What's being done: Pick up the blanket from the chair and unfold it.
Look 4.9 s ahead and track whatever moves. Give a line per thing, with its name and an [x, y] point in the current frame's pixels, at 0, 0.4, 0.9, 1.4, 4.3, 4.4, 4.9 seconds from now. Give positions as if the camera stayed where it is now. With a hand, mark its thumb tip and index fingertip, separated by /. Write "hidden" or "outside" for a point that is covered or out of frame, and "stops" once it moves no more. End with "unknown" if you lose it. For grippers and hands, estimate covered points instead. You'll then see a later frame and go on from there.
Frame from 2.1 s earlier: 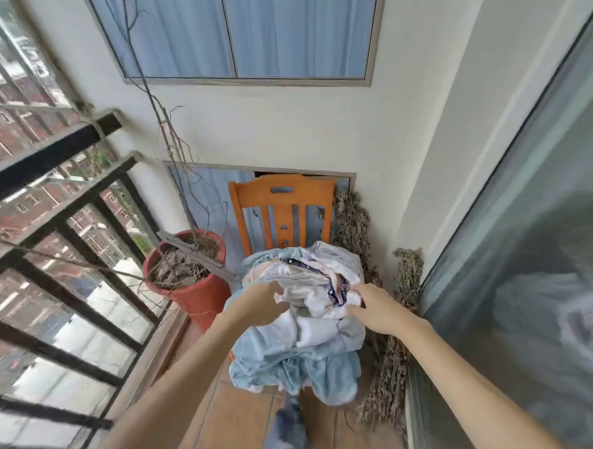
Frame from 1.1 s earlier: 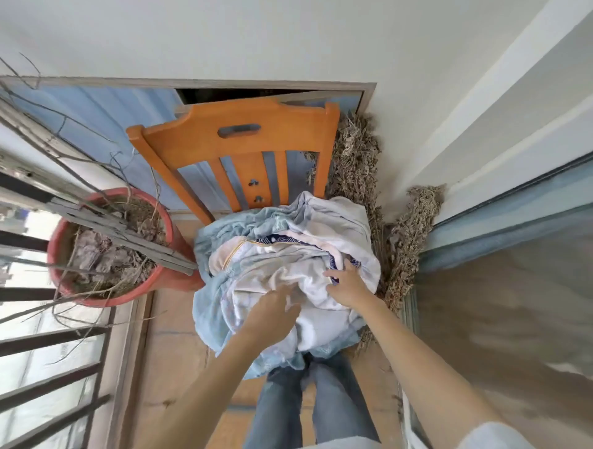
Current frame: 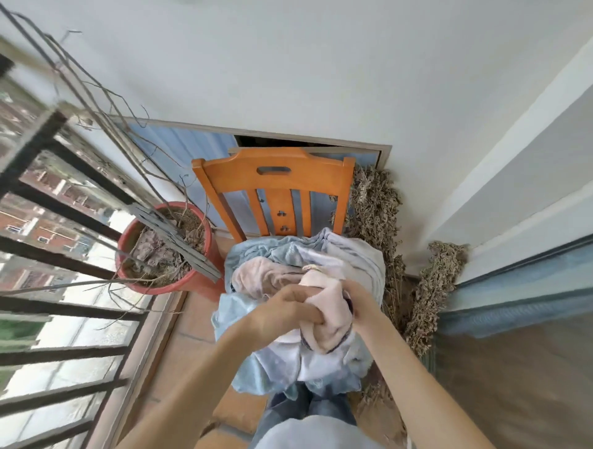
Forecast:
teal and beige patterned blanket: [301, 310] [281, 348] [305, 403] [217, 424] hidden hidden hidden
left hand: [321, 323]/[334, 322] [245, 306]/[228, 267] [287, 302]/[259, 325] [89, 225]/[158, 311] unknown
right hand: [331, 281]/[325, 285] [311, 259]/[295, 256] [431, 283]/[412, 252] [234, 416]/[288, 326] unknown

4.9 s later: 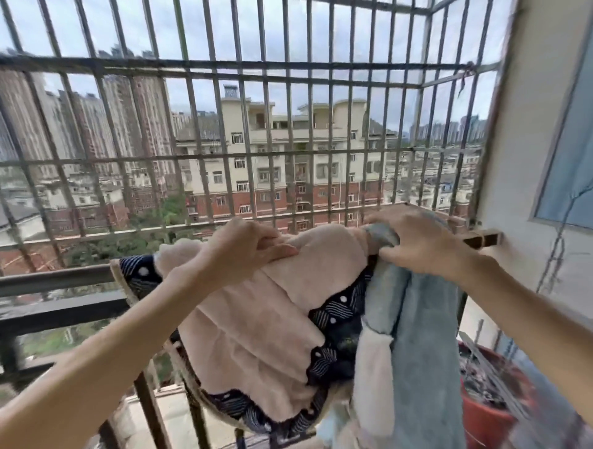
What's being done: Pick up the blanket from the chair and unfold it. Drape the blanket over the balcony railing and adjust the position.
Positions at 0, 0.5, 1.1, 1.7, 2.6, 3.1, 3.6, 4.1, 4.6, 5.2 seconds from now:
teal and beige patterned blanket: [315, 329] [287, 335] [256, 347] [197, 337] [249, 368] [293, 333] [292, 338] [288, 308] [242, 280] [222, 333]
left hand: [297, 249]/[273, 260] [163, 240]/[164, 248] [124, 260]/[126, 258] [63, 193]/[64, 203] [318, 259]/[330, 229] [350, 230]/[339, 239] [334, 212]/[334, 214] [324, 181]/[322, 188] [192, 116]/[191, 125] [163, 230]/[183, 235]
right hand: [382, 249]/[367, 219] [429, 213]/[411, 195] [281, 265]/[277, 244] [267, 173]/[269, 165] [405, 293]/[447, 257] [442, 220]/[434, 211] [393, 236]/[387, 231] [393, 153]/[384, 156] [265, 76]/[261, 85] [305, 250]/[305, 233]

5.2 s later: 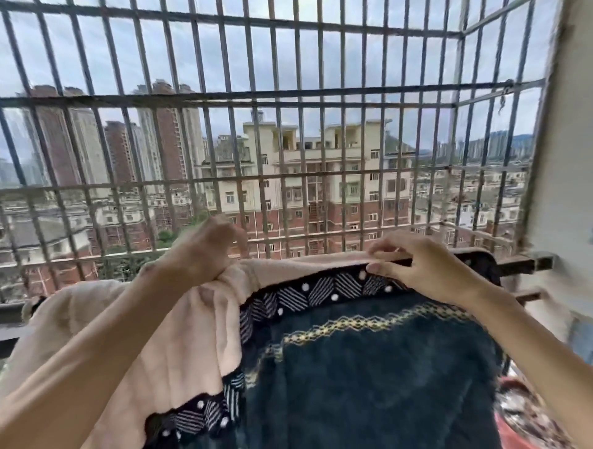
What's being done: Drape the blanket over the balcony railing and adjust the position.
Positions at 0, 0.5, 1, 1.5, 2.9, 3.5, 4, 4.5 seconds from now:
teal and beige patterned blanket: [287, 356] [342, 359] [344, 329] [271, 291] [62, 397] [70, 430] outside outside
left hand: [227, 250]/[246, 255] [383, 267]/[366, 260] [337, 218]/[318, 218] [165, 201]/[148, 207] outside outside outside outside
right hand: [372, 274]/[367, 256] [491, 290]/[489, 289] [503, 194]/[499, 190] [313, 101]/[313, 107] [19, 324]/[38, 294] [101, 314]/[109, 300] [106, 290]/[103, 283] [16, 298]/outside

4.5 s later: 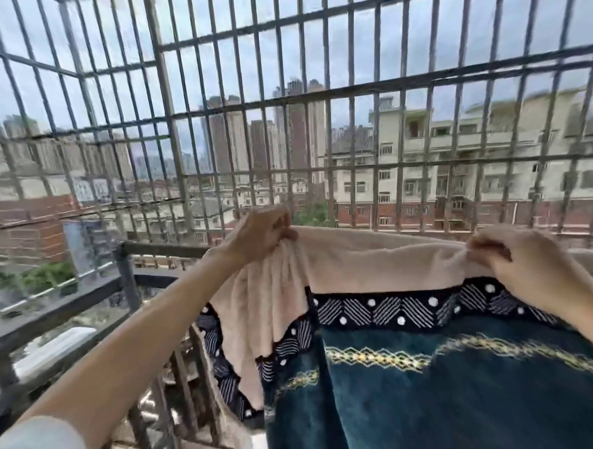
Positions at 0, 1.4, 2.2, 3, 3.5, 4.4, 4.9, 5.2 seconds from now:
teal and beige patterned blanket: [385, 343] [306, 340] [246, 319] [265, 345] [205, 330] [211, 268] [233, 318] [251, 340]
left hand: [287, 226]/[283, 229] [148, 211]/[149, 210] [156, 224]/[153, 226] [166, 326]/[155, 339] [100, 241]/[104, 246] [114, 165]/[116, 176] [157, 246]/[153, 249] [199, 229]/[200, 229]
right hand: [476, 257]/[462, 251] [328, 245]/[325, 242] [222, 269]/[231, 252] [214, 267]/[229, 248] [222, 253]/[225, 253] [221, 153]/[223, 153] [232, 249]/[238, 253] [282, 265]/[280, 250]

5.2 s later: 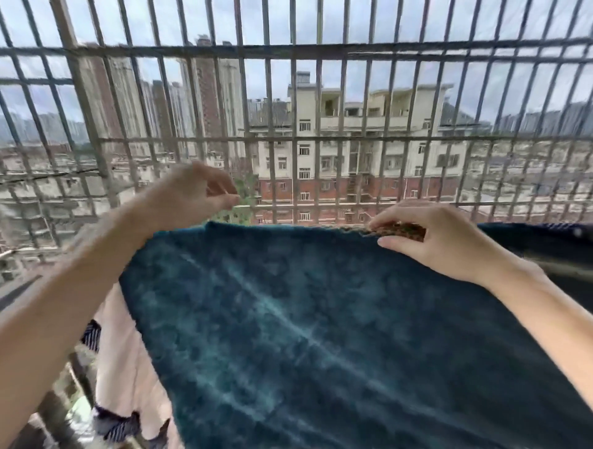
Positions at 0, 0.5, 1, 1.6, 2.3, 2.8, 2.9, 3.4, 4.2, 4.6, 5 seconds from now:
teal and beige patterned blanket: [343, 338] outside outside outside outside outside outside outside outside outside outside
left hand: [237, 205]/[238, 205] outside outside outside outside outside outside outside outside outside outside
right hand: [378, 245]/[368, 227] outside outside outside outside outside outside outside outside outside outside

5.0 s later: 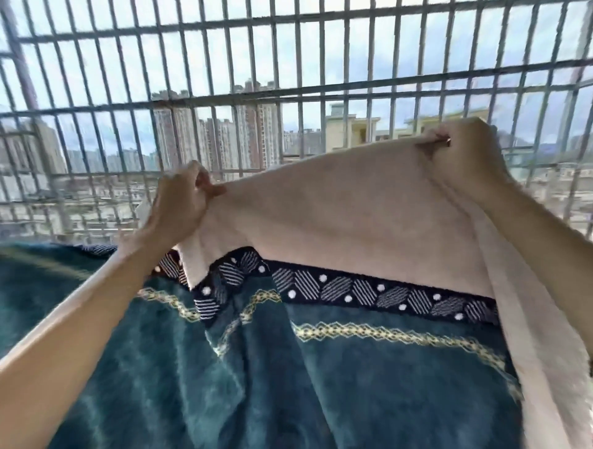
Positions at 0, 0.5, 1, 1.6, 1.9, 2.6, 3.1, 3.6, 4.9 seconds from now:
teal and beige patterned blanket: [306, 310] [257, 354] [240, 343] [174, 339] [150, 325] [89, 324] [43, 325] [27, 322] [19, 314]
left hand: [219, 184]/[210, 184] [201, 222]/[214, 234] [189, 259]/[188, 252] [103, 237]/[114, 239] [63, 235]/[77, 234] outside outside outside outside
right hand: [432, 138]/[423, 138] [396, 245]/[400, 253] [367, 236]/[359, 214] [205, 253]/[211, 232] [125, 255]/[136, 252] outside/[1, 241] outside outside outside

